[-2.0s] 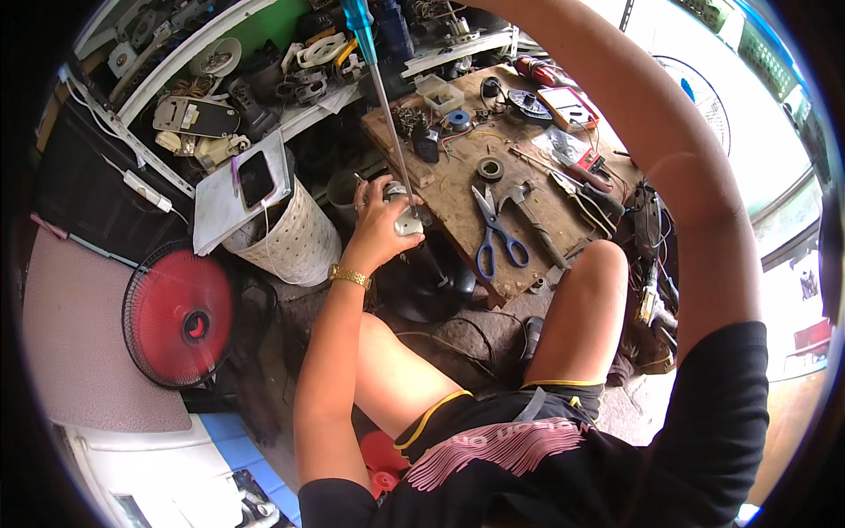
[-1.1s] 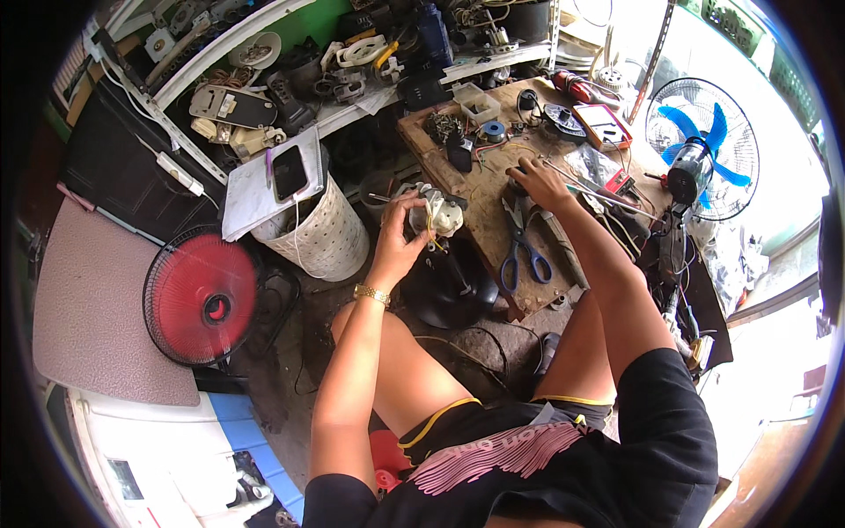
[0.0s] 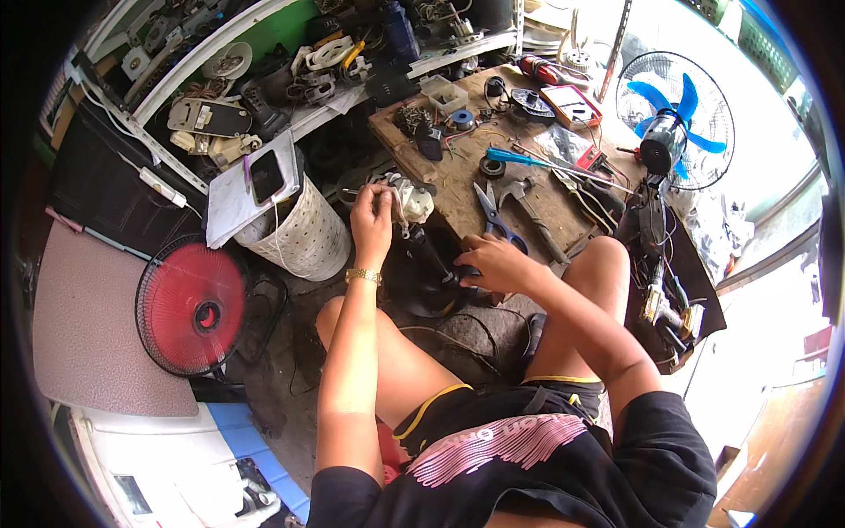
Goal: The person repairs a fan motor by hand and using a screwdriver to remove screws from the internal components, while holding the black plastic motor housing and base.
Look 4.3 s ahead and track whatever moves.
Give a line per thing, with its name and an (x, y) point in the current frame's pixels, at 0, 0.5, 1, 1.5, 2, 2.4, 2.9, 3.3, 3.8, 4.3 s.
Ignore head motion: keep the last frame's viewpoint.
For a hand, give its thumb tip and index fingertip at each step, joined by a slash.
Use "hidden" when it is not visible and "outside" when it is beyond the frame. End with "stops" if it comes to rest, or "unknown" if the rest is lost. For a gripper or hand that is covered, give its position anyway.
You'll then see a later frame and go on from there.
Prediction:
fan motor on black stand: (419, 244) (416, 242) (421, 242) (412, 240) (418, 243) (420, 245) (423, 245) (425, 243) (422, 238) (374, 238)
left hand: (389, 193)/(390, 194) (388, 200)/(382, 199) (396, 210)/(386, 193) (397, 231)/(360, 215) (398, 238)/(402, 237) (405, 233)/(409, 234) (411, 229)/(415, 229) (420, 232)/(420, 228) (414, 223)/(391, 188) (342, 209)/(312, 180)
right hand: (466, 285)/(460, 266) (463, 282)/(458, 272) (522, 137)/(524, 136) (513, 137)/(511, 136) (446, 188)/(437, 189) (419, 226)/(418, 221) (425, 220)/(425, 211) (423, 223)/(423, 221) (422, 224)/(426, 222) (456, 254)/(448, 248)

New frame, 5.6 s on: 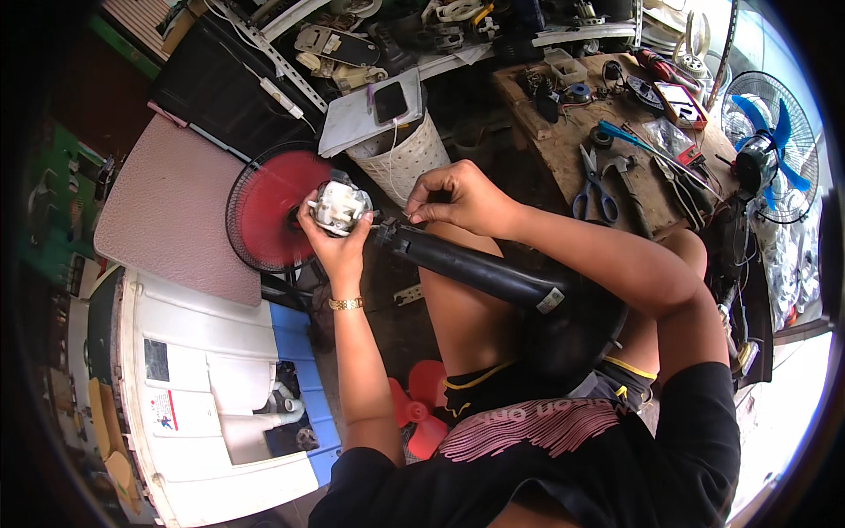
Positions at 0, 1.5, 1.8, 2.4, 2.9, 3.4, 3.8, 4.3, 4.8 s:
fan motor on black stand: (456, 263) (453, 265) (458, 271) (453, 274) (454, 265) (455, 270) (448, 271) (442, 276) (440, 276)
long blue-handled screwdriver: (643, 144) (643, 144) (643, 144) (643, 144) (662, 157) (688, 176) (588, 255) (540, 264) (532, 268)
left hand: (368, 214)/(317, 191) (362, 215)/(310, 195) (358, 220)/(313, 198) (358, 226)/(313, 208) (371, 219)/(323, 200) (373, 225)/(324, 207) (363, 228)/(321, 211) (367, 241)/(327, 226) (368, 237)/(329, 223)
right hand: (415, 218)/(411, 211) (375, 221)/(374, 202) (582, 124)/(578, 116) (621, 105)/(613, 90) (626, 120)/(601, 104) (709, 264)/(705, 246) (647, 283)/(653, 264) (603, 277)/(595, 258) (596, 284)/(590, 259)

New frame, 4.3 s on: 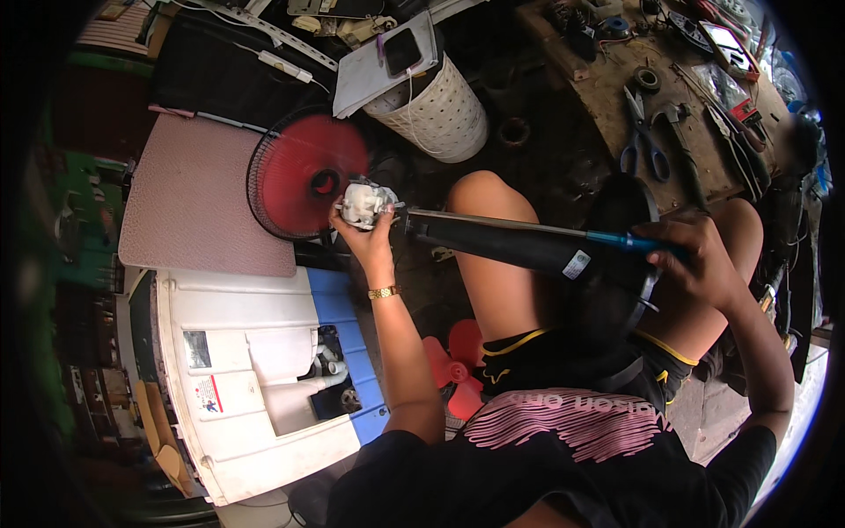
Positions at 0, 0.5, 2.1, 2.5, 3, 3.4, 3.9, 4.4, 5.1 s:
long blue-handled screwdriver: (581, 235) (565, 225) (543, 263) (540, 261) (547, 265) (546, 258) (545, 253) (584, 252) (540, 239)
right hand: (651, 260)/(645, 234) (644, 268)/(638, 236) (649, 305)/(665, 249) (679, 286)/(691, 261) (684, 302)/(706, 263) (693, 288)/(690, 257) (704, 278)/(699, 258) (668, 310)/(682, 275) (681, 290)/(697, 266)

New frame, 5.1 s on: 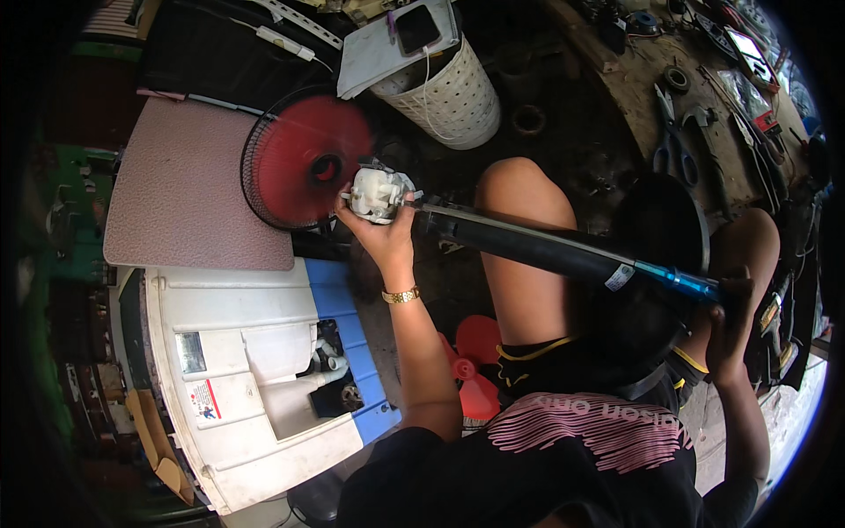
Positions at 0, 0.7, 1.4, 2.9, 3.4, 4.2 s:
right hand: (712, 304)/(728, 280) (723, 299)/(719, 269) (726, 295)/(726, 260) (716, 298)/(726, 272) (705, 308)/(716, 267) (703, 310)/(729, 270)

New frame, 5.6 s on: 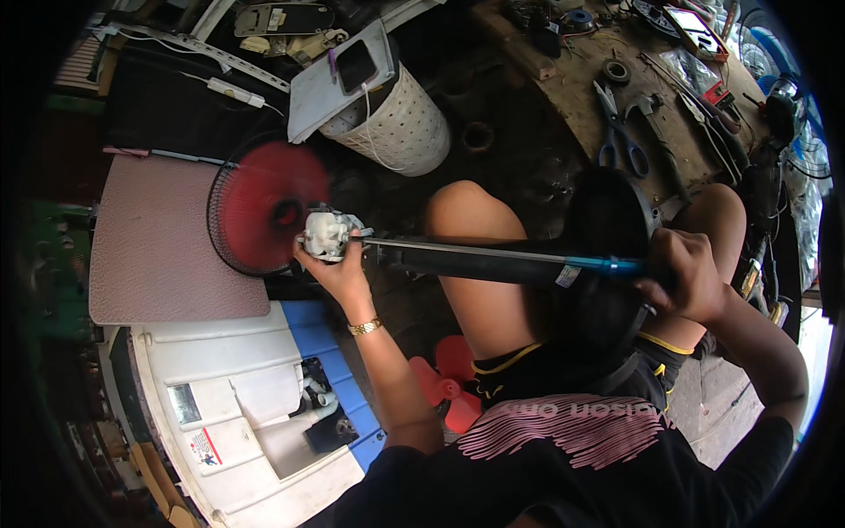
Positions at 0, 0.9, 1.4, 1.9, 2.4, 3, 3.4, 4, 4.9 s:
fan motor on black stand: (452, 261) (453, 261) (452, 263) (452, 259) (474, 259) (524, 298) (635, 376) (811, 235) (691, 231)
long blue-handled screwdriver: (548, 259) (536, 254) (541, 257) (546, 248) (655, 96) (662, 115) stops
left hand: (354, 232)/(307, 230) (357, 233)/(308, 230) (348, 234)/(306, 230) (348, 233)/(304, 230) (341, 248)/(282, 261) (328, 292)/(212, 329) unknown
right hand: (636, 289)/(657, 255) (630, 277)/(627, 245) (611, 275)/(584, 242) (605, 258)/(583, 227) (664, 121)/(665, 117) (621, 123)/(626, 108) (684, 329)/(567, 264) (788, 263)/(815, 208) (686, 269)/(701, 227)

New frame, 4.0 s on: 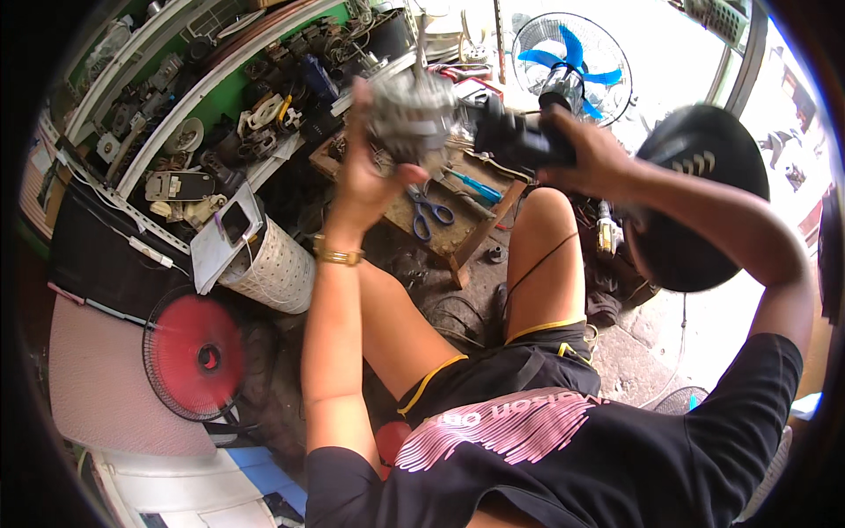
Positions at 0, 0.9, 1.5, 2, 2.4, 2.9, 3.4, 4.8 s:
fan motor on black stand: (528, 143) (503, 229) (506, 225) (505, 229) (510, 232) (517, 231) (510, 226) (516, 233)
round black vented motor cover: (444, 103) (444, 103) (443, 102) (436, 99) (434, 99) (439, 193) (434, 198) (436, 202)
left hand: (433, 173)/(373, 84) (448, 238)/(424, 172) (450, 247)/(436, 198) (449, 247)/(419, 204) (454, 240)/(418, 201) (455, 237)/(422, 219) (424, 230)/(425, 222) (438, 231)/(431, 227)
right hand: (549, 177)/(552, 129) (523, 259)/(518, 224) (448, 110)/(457, 120) (447, 99)/(442, 104) (451, 73)/(444, 83) (424, 175)/(402, 186) (400, 191)/(394, 205) (448, 196)/(445, 190)

